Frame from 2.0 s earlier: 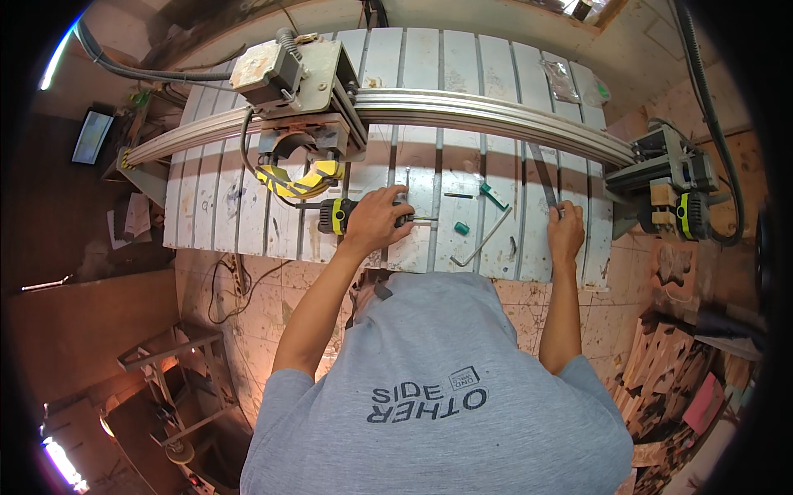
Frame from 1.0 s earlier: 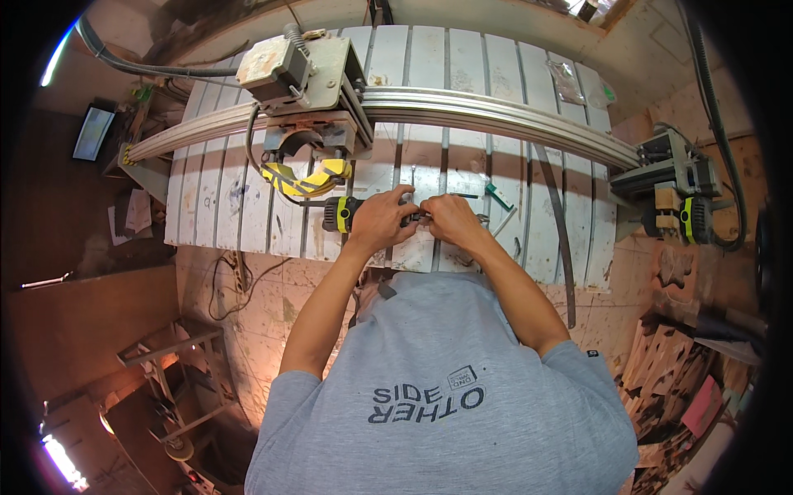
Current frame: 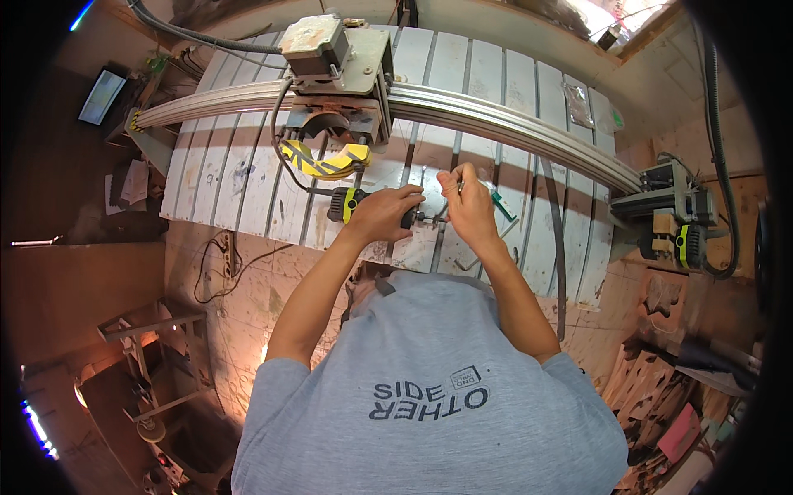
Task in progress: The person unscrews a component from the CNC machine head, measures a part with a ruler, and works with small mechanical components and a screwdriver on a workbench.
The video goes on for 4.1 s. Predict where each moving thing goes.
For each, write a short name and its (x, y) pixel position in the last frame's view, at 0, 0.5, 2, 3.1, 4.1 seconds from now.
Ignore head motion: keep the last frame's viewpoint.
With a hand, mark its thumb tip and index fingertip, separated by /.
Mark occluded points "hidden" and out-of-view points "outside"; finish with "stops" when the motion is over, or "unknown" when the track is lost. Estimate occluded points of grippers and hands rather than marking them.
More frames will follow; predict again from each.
large open-end wrench: (449, 202) (423, 212) (424, 196) (424, 204) (427, 195)
left hand: (407, 233)/(421, 200) (409, 233)/(424, 202) (412, 235)/(409, 205) stops
right hand: (440, 174)/(453, 185) (409, 206)/(427, 202) (411, 135)/(419, 138) (412, 163)/(412, 153) (410, 139)/(420, 130)

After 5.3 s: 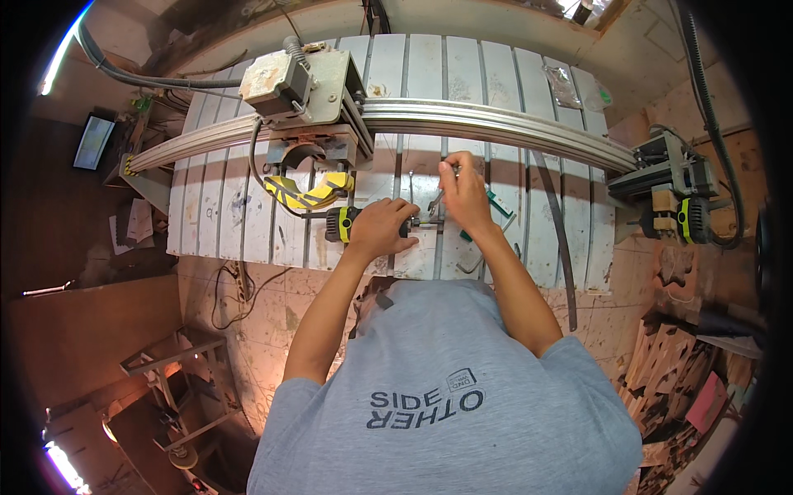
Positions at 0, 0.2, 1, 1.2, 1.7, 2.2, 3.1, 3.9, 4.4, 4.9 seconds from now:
large open-end wrench: (440, 193) (478, 201) (472, 206) (468, 223) (452, 230) (451, 231) hidden hidden hidden hidden
dark router bit: (464, 201) (464, 201) (458, 208) (435, 223) (428, 223) (430, 223) (427, 224) stops
right hand: (444, 165)/(449, 167) (493, 164)/(490, 168) (475, 209)/(476, 206) (458, 225)/(458, 221) (441, 231)/(444, 227) (441, 231)/(447, 224) (433, 234)/(436, 221) stops

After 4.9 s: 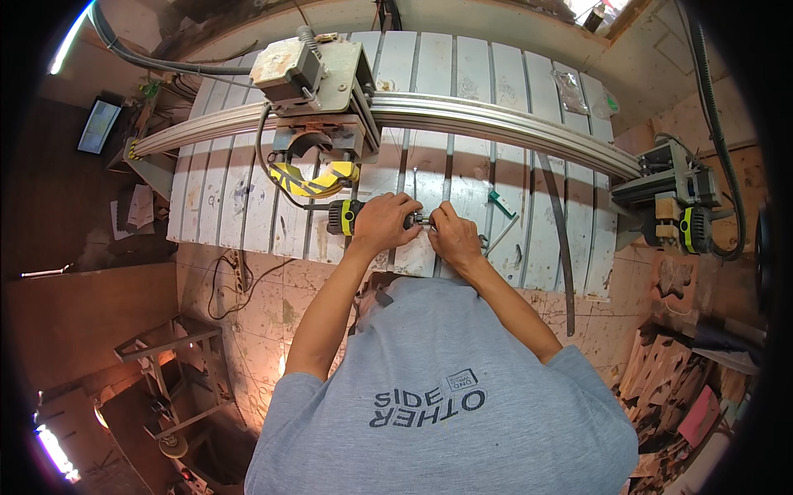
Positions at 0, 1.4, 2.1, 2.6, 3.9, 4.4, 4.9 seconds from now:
right hand: (433, 229)/(436, 221) (436, 226)/(442, 214) (446, 226)/(453, 224) unknown

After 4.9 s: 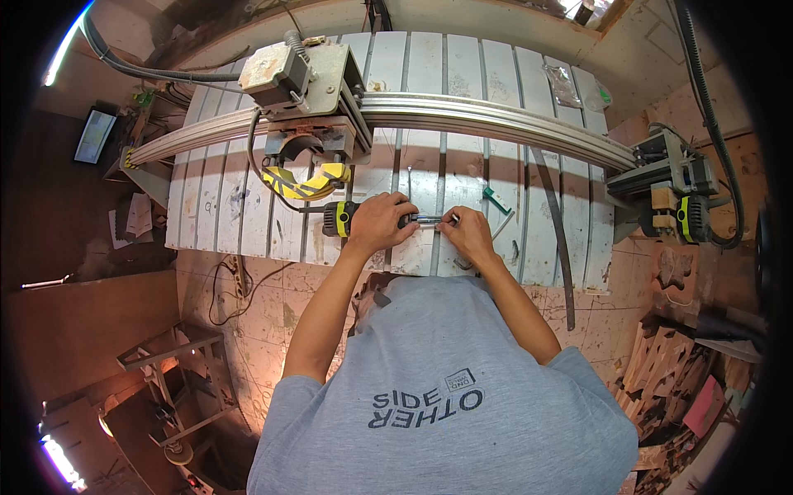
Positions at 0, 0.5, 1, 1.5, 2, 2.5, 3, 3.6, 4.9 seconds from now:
large open-end wrench: (452, 220) (453, 219) (460, 218) (457, 225) (460, 226) (462, 226) (463, 227) (462, 226) (512, 230)
dark router bit: (430, 218) (430, 217) (433, 217) (432, 219) (431, 220) (432, 219) (433, 220) (432, 219) (478, 215)
right hand: (440, 226)/(445, 222) (440, 227)/(446, 220) (453, 224)/(457, 213) (442, 230)/(449, 225) (442, 228)/(450, 227) (442, 228)/(448, 228) (444, 228)/(449, 227) (443, 228)/(449, 227) (493, 226)/(491, 228)

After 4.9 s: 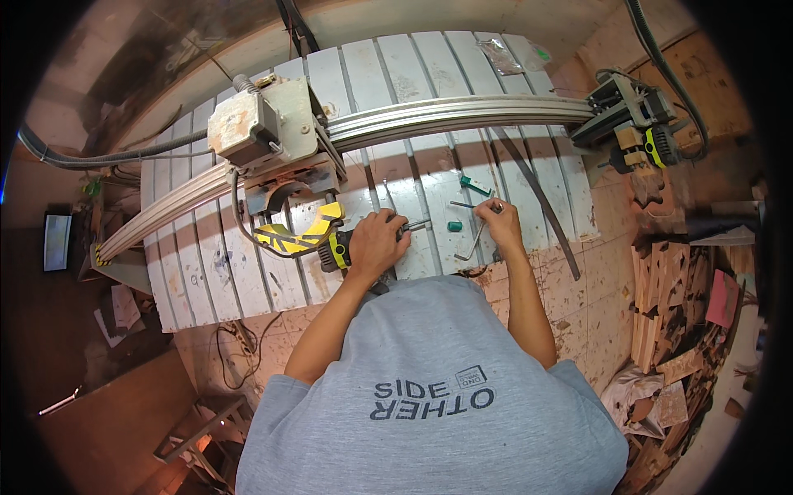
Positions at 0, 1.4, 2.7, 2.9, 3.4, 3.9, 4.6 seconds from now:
long steel ruler: (541, 194) (540, 192) (501, 241) (500, 239) (499, 237) stops
dark router bit: (462, 205) (446, 206) stops
left hand: (407, 235)/(402, 224) (408, 240)/(405, 229) (408, 249)/(405, 230) stops
right hand: (477, 210)/(476, 213) (539, 198)/(548, 191) (529, 239)/(529, 235) (529, 238)/(529, 234) (526, 234)/(525, 230) (522, 230)/(522, 225) (519, 228)/(520, 224)

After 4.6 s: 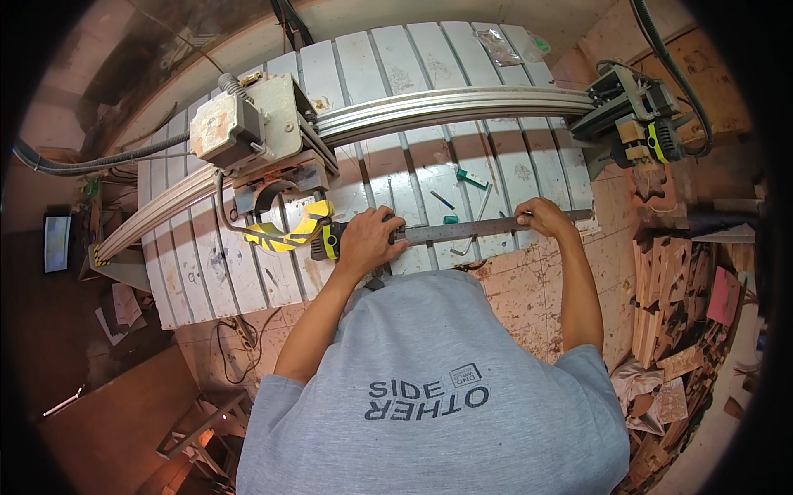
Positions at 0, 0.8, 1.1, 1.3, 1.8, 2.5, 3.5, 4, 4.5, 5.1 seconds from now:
black and lime trim router: (353, 238) (353, 238) (352, 238) (353, 236) (353, 236) (354, 236) (354, 222) stops
long steel ruler: (494, 226) (498, 229) (521, 189) (541, 185) (525, 175) (530, 193) stops
large open-end wrench: hidden hidden hidden hidden hidden (422, 262) (409, 234) (411, 229) (420, 226) (407, 214)
small thin silver wrench: (392, 193) (392, 193) (392, 193) (391, 190) (400, 203) (399, 245) (400, 224) (399, 221) (407, 239) (407, 236)
left hand: (405, 244)/(401, 224) (406, 244)/(401, 224) (408, 229)/(398, 213) (400, 209)/(391, 198) (401, 220)/(400, 209) (396, 245)/(399, 213) (397, 228)/(381, 195) stops
right hand: (518, 222)/(519, 218) (525, 226)/(526, 222) (540, 207)/(541, 209) (537, 188)/(541, 191) (509, 176)/(519, 178) (404, 279)/(406, 270) (406, 243)/(410, 237) (403, 236)/(409, 233) (421, 237)/(425, 240) (410, 226)/(419, 226)

